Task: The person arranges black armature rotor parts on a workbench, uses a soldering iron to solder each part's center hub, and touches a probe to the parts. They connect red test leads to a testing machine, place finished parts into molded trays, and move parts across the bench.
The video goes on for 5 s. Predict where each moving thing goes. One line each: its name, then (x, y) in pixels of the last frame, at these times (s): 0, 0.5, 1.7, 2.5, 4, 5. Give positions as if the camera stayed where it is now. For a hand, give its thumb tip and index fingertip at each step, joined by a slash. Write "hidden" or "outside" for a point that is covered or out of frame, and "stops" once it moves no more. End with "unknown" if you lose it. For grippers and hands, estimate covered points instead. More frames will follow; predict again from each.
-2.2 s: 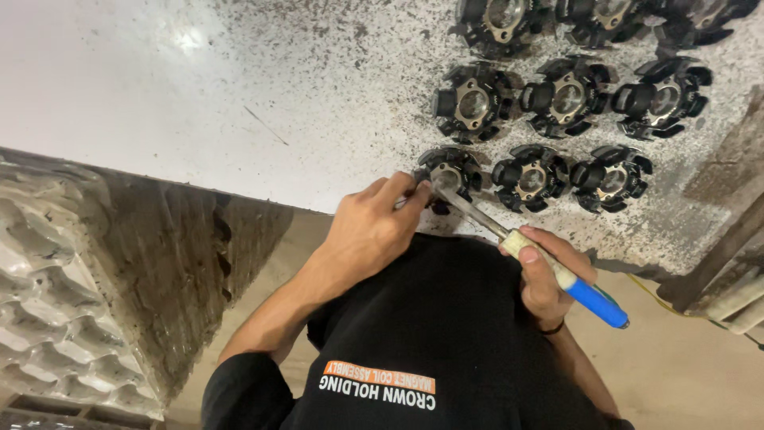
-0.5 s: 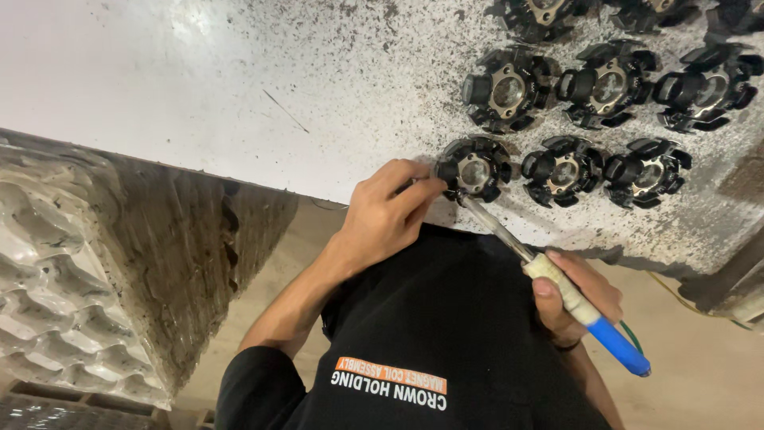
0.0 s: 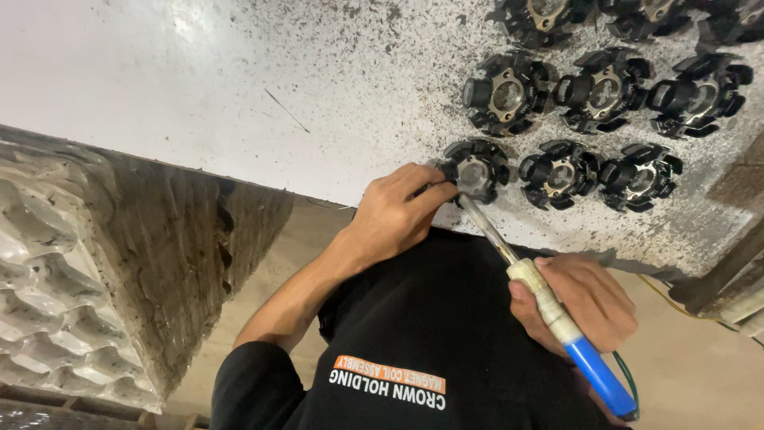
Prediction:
soldering iron with blue and cream handle: (537, 293) (603, 224) (656, 178) (644, 119) (633, 138) (651, 125)
thin solder wire: (340, 208) (326, 180) hidden hidden hidden (345, 130)
left hand: (432, 203)/(452, 189) (424, 108)/(467, 83) (423, 90)/(449, 82) (503, 42)/(520, 15) (454, 13)/outside (469, 6)/outside
right hand: (519, 280)/(543, 266) (610, 238)/(648, 218) (650, 189)/(664, 161) (636, 121)/(656, 97) (607, 134)/(633, 103) (631, 120)/(647, 88)

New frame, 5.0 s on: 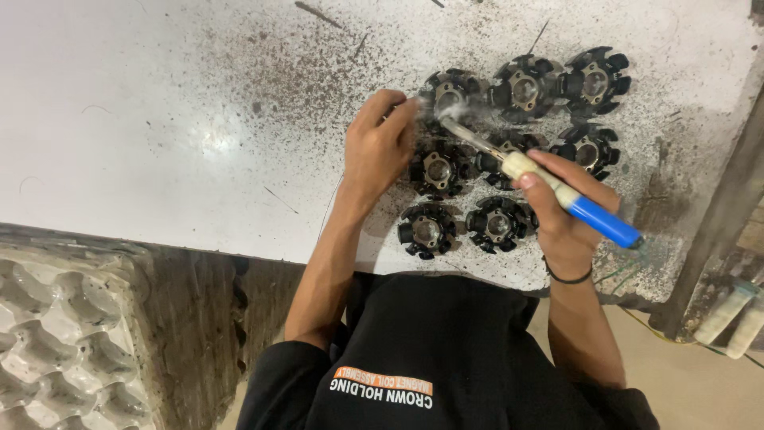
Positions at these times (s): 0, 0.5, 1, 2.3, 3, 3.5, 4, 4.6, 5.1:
soldering iron with blue and cream handle: (534, 179) hidden hidden outside stops
test probes with red leads: hidden hidden hidden outside outside outside outside (651, 229) (592, 234)
left hand: (408, 114)/(418, 101) (215, 72)/(242, 56) outside (261, 81)/(262, 79) (261, 90)/(261, 76) (281, 78)/(279, 68) (287, 66)/(288, 61) (292, 72)/(294, 64) (283, 72)/(285, 70)
right hand: (531, 177)/(539, 153) (721, 388)/(734, 383) (750, 413)/(743, 407) outside outside unknown

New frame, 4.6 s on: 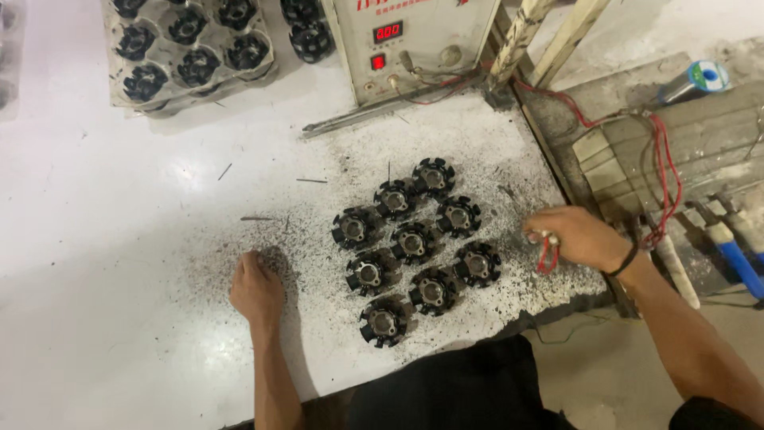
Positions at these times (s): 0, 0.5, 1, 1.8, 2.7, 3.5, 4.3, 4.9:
test probes with red leads: (547, 242) (518, 268) (525, 254) (505, 179) (429, 187) (447, 238) (469, 297) (426, 315)
right hand: (536, 242)/(524, 228) (497, 275)/(495, 264) (502, 260)/(497, 247) (478, 196)/(473, 185) (413, 200)/(411, 191) (433, 252)/(431, 238) (453, 306)/(451, 291) (413, 333)/(409, 314)

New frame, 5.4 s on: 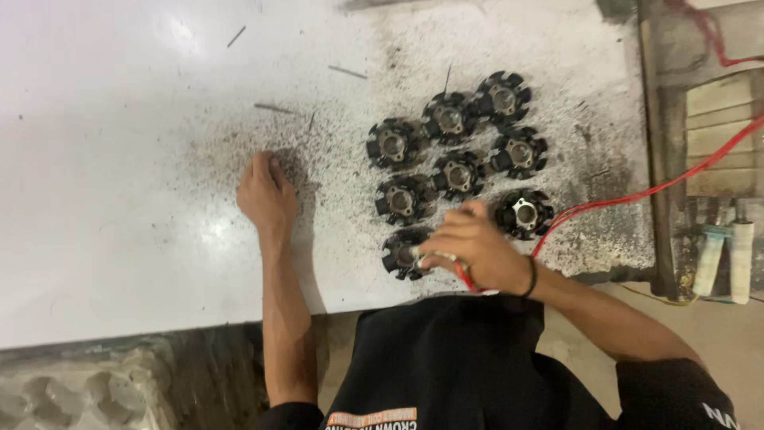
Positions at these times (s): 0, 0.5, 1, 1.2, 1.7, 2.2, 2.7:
thin solder wire: hidden hidden hidden hidden (312, 126) (271, 241) (275, 209)
test probes with red leads: (444, 258) (438, 202) (422, 146) (420, 147) (663, 96) hidden hidden
left hand: (272, 161)/(273, 156) (275, 160)/(276, 157) (273, 161)/(276, 157) (272, 160)/(272, 157) (310, 156)/(316, 141) (262, 293)/(256, 292) (255, 268)/(263, 253)
right hand: (425, 262)/(422, 250) (417, 211)/(419, 197) (405, 154)/(410, 141) (409, 157)/(410, 144) (643, 80)/(636, 57) (315, 168)/(312, 173) (424, 141)/(370, 151)

